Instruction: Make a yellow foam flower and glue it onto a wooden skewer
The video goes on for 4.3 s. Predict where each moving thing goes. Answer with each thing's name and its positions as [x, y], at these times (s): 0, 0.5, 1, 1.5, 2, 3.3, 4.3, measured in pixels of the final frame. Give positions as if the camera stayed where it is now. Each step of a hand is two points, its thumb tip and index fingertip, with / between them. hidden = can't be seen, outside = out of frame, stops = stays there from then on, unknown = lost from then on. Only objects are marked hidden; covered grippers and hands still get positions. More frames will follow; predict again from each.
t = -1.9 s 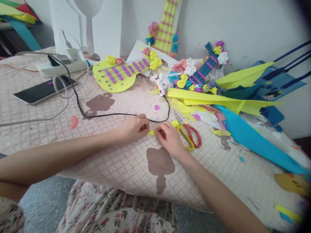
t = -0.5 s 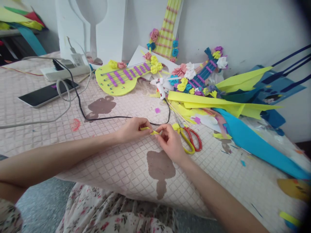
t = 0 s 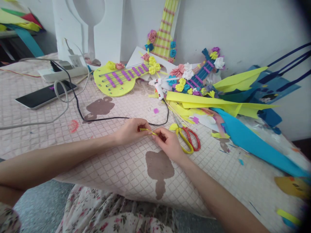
yellow foam petal: [150, 131] [152, 132] [150, 131] [152, 134] [153, 128] [153, 133] [178, 129]
left hand: [152, 133]/[150, 134] [151, 130]/[148, 131] [151, 131]/[148, 132] [151, 130]/[150, 131] [149, 116]/[148, 121] [154, 127]/[151, 131] [182, 126]/[179, 127]
right hand: [153, 137]/[153, 138] [153, 137]/[151, 134] [154, 136]/[153, 137] [155, 134]/[155, 138] [159, 131]/[158, 136] [157, 136]/[156, 140] [183, 137]/[187, 129]

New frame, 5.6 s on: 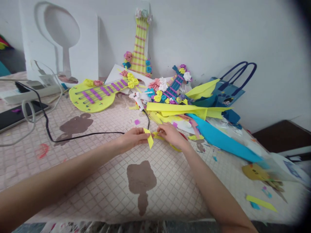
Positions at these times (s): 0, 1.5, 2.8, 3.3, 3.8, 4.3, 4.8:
yellow foam petal: [149, 138] [143, 146] stops
yellow foam petal: [156, 133] [144, 137] [146, 140] [146, 140] [145, 141] [145, 147] hidden
left hand: [152, 136]/[152, 137] [143, 142]/[141, 143] [142, 141]/[140, 132] [142, 140]/[140, 133] [142, 141]/[140, 135] [142, 142]/[140, 139] [143, 142]/[141, 138]
right hand: [159, 134]/[158, 134] [145, 141]/[148, 143] [147, 139]/[149, 143] [146, 139]/[149, 143] [145, 141]/[147, 144] [144, 141]/[147, 143] [146, 142]/[143, 137]

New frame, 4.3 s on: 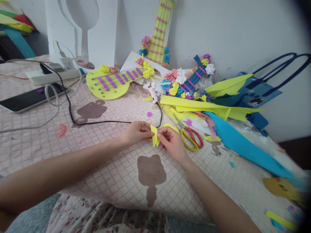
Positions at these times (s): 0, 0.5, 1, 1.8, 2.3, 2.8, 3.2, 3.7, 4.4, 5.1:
yellow foam petal: [155, 137] [154, 137] [154, 138] [153, 131] [141, 132] [139, 135] [139, 136] [141, 130] [142, 129] [141, 127]
yellow foam petal: hidden hidden hidden hidden hidden [167, 131] [168, 128] [156, 136] [156, 137] [157, 139]
yellow foam petal: hidden hidden hidden hidden hidden hidden hidden [165, 127] [167, 126] [154, 130]
left hand: [155, 135]/[153, 131] [156, 135]/[153, 131] [155, 134]/[153, 132] [158, 127]/[158, 126] [146, 121]/[150, 121] [149, 125]/[153, 128] [154, 127]/[155, 132] [159, 132]/[153, 134] stops
right hand: [158, 134]/[160, 136] [158, 136]/[156, 130] [158, 136]/[154, 130] [155, 135]/[157, 140] [163, 130]/[164, 135] [171, 133]/[169, 132] [173, 127]/[175, 126] [168, 128]/[168, 128] [175, 131]/[170, 129] [160, 133]/[161, 136]

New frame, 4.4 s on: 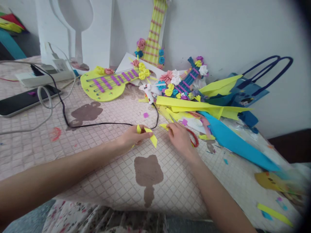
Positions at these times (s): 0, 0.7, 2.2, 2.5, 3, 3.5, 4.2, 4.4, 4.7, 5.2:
yellow foam petal: [138, 130] [137, 128] [138, 129] [138, 128] [137, 127] [136, 127] [139, 130] [141, 138] stops
yellow foam petal: [153, 138] [153, 140] [153, 137] [152, 136] [151, 132] [150, 133] [144, 136] [144, 136] hidden hidden
yellow foam petal: [164, 126] [150, 130] hidden hidden hidden hidden hidden hidden hidden hidden
left hand: [156, 134]/[151, 136] [155, 135]/[151, 135] [154, 136]/[149, 134] [154, 134]/[149, 134] [153, 133]/[148, 133] [152, 131]/[148, 131] [147, 122]/[153, 128] [146, 119]/[155, 129] [154, 129]/[159, 130] [155, 130]/[162, 130]
right hand: [171, 131]/[167, 129] [156, 134]/[158, 136] [155, 135]/[157, 139] [157, 133]/[155, 128] [152, 139]/[151, 124] [155, 135]/[151, 128] [145, 140]/[147, 144] [144, 139]/[146, 143] [144, 138]/[147, 143] [143, 140]/[146, 141]

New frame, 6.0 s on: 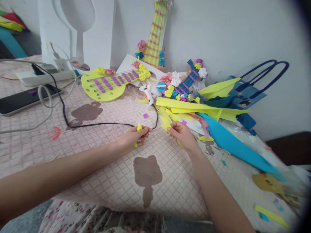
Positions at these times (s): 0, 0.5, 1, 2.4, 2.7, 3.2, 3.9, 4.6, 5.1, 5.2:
yellow foam petal: [138, 134] [139, 129] [140, 130] [140, 129] [140, 129] [138, 128] [140, 129] [140, 136] [144, 142] [145, 139]
yellow foam petal: [166, 126] [150, 135] [151, 137] [153, 140] [152, 138] [151, 135] [152, 134] [150, 135] [147, 140] [148, 136]
yellow foam petal: hidden [164, 127] [165, 129] [151, 132] hidden hidden hidden hidden hidden hidden
left hand: [150, 129]/[151, 133] [155, 134]/[151, 136] [155, 136]/[152, 137] [154, 135]/[149, 138] [154, 135]/[150, 138] [153, 132]/[150, 136] [152, 130]/[151, 136] [148, 126]/[155, 129] [149, 123]/[161, 130] [148, 121]/[161, 131]
right hand: [168, 129]/[170, 130] [168, 129]/[168, 130] [167, 131]/[169, 130] [156, 136]/[153, 132] [156, 136]/[152, 130] [155, 138]/[149, 128] [155, 135]/[157, 131] [152, 136]/[153, 133] [147, 140]/[149, 141] [149, 138]/[151, 139]

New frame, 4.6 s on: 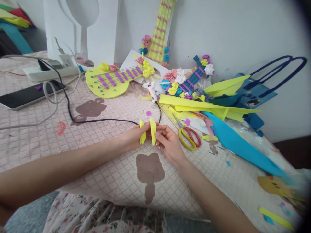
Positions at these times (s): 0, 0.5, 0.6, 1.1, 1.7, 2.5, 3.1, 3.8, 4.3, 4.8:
yellow foam petal: [142, 133] [147, 139] [148, 136] [155, 130] [156, 128] [155, 133] stops
left hand: [151, 124]/[158, 126] [152, 120]/[164, 128] [151, 119]/[164, 129] [155, 131]/[155, 132] [155, 131]/[153, 131] [157, 133]/[151, 134] [158, 135]/[152, 136] stops
right hand: [156, 134]/[156, 130] [150, 137]/[152, 138] [152, 135]/[154, 137] [157, 132]/[158, 130] [159, 130]/[159, 132] [162, 128]/[160, 132] stops

